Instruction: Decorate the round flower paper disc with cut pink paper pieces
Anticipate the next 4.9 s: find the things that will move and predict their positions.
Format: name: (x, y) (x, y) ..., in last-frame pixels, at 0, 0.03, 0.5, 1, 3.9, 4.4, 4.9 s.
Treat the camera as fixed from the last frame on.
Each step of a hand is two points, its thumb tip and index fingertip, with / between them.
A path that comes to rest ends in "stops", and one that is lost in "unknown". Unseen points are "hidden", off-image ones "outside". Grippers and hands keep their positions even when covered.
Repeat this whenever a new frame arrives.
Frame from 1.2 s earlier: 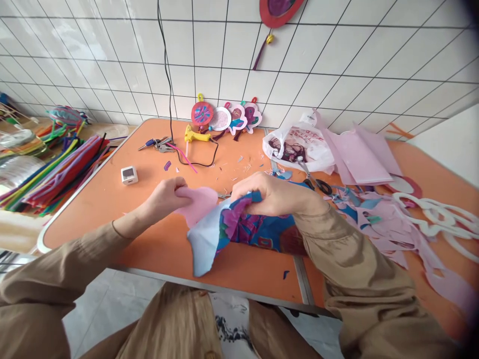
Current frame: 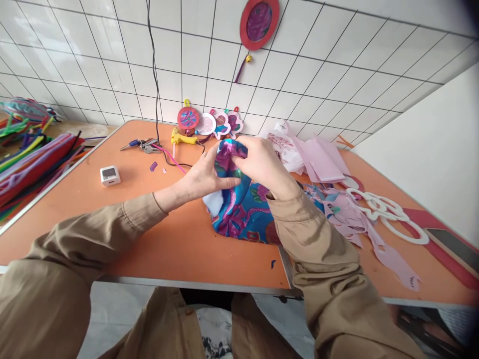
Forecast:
blue floral satin fabric: (239, 199) (240, 200) (237, 187) (242, 180) (257, 185) (251, 182) (255, 181)
left hand: (235, 180)/(230, 146) (234, 179)/(230, 146) (228, 172)/(227, 169) (218, 168)/(211, 168) (214, 144)/(202, 147) (215, 146)/(208, 151) (226, 150)/(221, 156)
right hand: (235, 156)/(231, 155) (235, 157)/(231, 155) (235, 159)/(237, 150) (249, 141)/(255, 138) (240, 148)/(243, 145) (245, 149)/(248, 145) (245, 143)/(248, 141)

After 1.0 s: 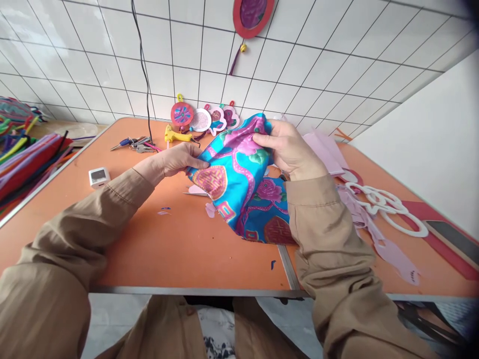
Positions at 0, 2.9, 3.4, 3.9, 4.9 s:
blue floral satin fabric: (239, 179) (255, 184) (248, 182) (252, 180) (242, 183)
left hand: (213, 167)/(206, 167) (208, 141)/(195, 146) (209, 144)/(202, 149) (221, 148)/(216, 155) unknown
right hand: (245, 137)/(251, 134) (236, 146)/(240, 142) (240, 147)/(245, 142) (241, 140)/(244, 138) (230, 150)/(234, 147)

